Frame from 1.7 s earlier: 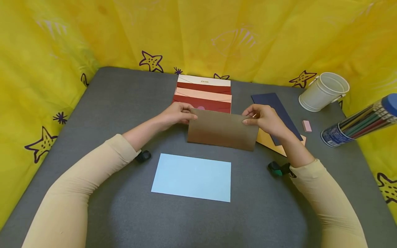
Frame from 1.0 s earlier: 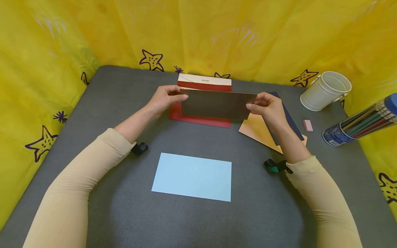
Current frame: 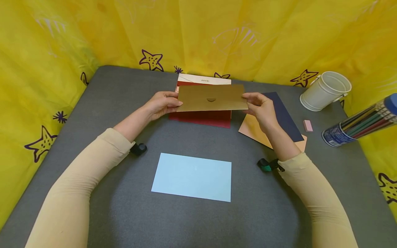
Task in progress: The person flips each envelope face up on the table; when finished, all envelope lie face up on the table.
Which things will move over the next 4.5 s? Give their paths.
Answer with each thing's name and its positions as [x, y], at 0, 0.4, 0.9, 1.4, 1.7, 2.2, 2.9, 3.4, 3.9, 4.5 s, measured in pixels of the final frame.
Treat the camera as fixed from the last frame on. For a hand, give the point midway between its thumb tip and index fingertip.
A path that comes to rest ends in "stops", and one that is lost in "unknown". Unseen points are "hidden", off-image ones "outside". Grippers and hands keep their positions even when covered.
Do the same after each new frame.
gold envelope: [212, 98] [214, 92] [215, 106] [208, 114] [204, 108] [205, 117] [200, 119] stops
left hand: [177, 98] [183, 102] [192, 109] [192, 106] [189, 102] [179, 97] [169, 111] [169, 111] [169, 111] [196, 121]
right hand: [243, 98] [237, 97] [230, 104] [220, 114] [223, 121] [227, 114] [232, 110] [232, 111] [232, 110] [224, 128]

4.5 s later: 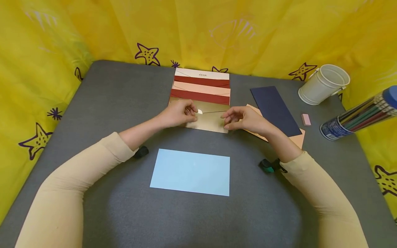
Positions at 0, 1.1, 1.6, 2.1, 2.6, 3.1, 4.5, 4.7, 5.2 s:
light blue envelope: [192, 172] [191, 174] [192, 162] [205, 135] [209, 105] [209, 94] [205, 115] [207, 103] [209, 105]
left hand: [193, 116] [198, 163] [197, 151] [183, 120] [174, 99] [174, 89] [187, 110] [188, 105] [187, 105]
right hand: [222, 123] [224, 163] [224, 150] [237, 120] [245, 98] [247, 94] [235, 95] [226, 102] [223, 107]

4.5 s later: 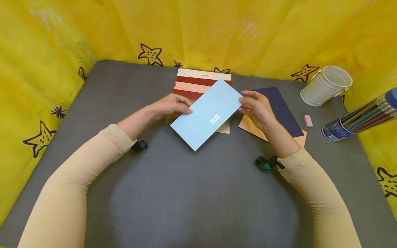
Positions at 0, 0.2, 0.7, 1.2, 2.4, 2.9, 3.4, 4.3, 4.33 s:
light blue envelope: [207, 115] [209, 103] [210, 106] [210, 126] [198, 127] [197, 126] [197, 127] [201, 125] [201, 125]
left hand: [190, 110] [190, 105] [190, 105] [186, 95] [165, 111] [167, 112] [165, 112] [231, 105] [235, 106]
right hand: [238, 96] [228, 102] [225, 107] [222, 114] [224, 116] [225, 117] [226, 115] [275, 92] [276, 91]

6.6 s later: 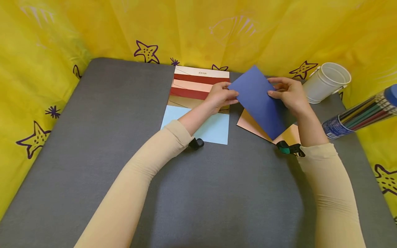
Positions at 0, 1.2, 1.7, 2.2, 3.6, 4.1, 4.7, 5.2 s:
navy blue envelope: [261, 102] [212, 93] [213, 89] [217, 86] [204, 105] [198, 123] [192, 138] [191, 138]
left hand: [237, 90] [183, 82] [182, 83] [181, 83] [175, 89] [168, 104] [160, 118] [161, 118]
right hand: [267, 85] [247, 97] [246, 99] [248, 96] [239, 98] [233, 111] [226, 127] [225, 129]

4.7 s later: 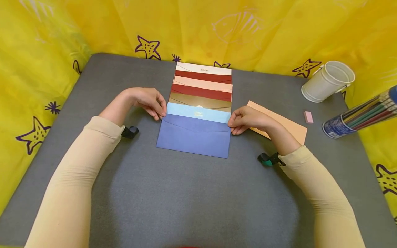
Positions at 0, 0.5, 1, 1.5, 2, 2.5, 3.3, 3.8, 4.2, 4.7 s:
navy blue envelope: [195, 136] [195, 136] [198, 136] [203, 138] stops
peach pink envelope: [279, 121] [279, 121] [279, 121] [279, 121] [279, 121] [279, 121] [278, 128] [283, 126] [279, 120] [251, 104]
left hand: [162, 115] [162, 115] [163, 115] [164, 109] [201, 97] [242, 101] [246, 115] [244, 110] [242, 103] [214, 90]
right hand: [228, 126] [226, 127] [227, 126] [228, 123] [250, 107] [270, 108] [272, 117] [273, 107] [274, 100] [276, 96]

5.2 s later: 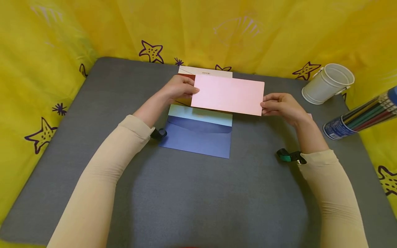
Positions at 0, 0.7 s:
left hand: [195, 88] [184, 85]

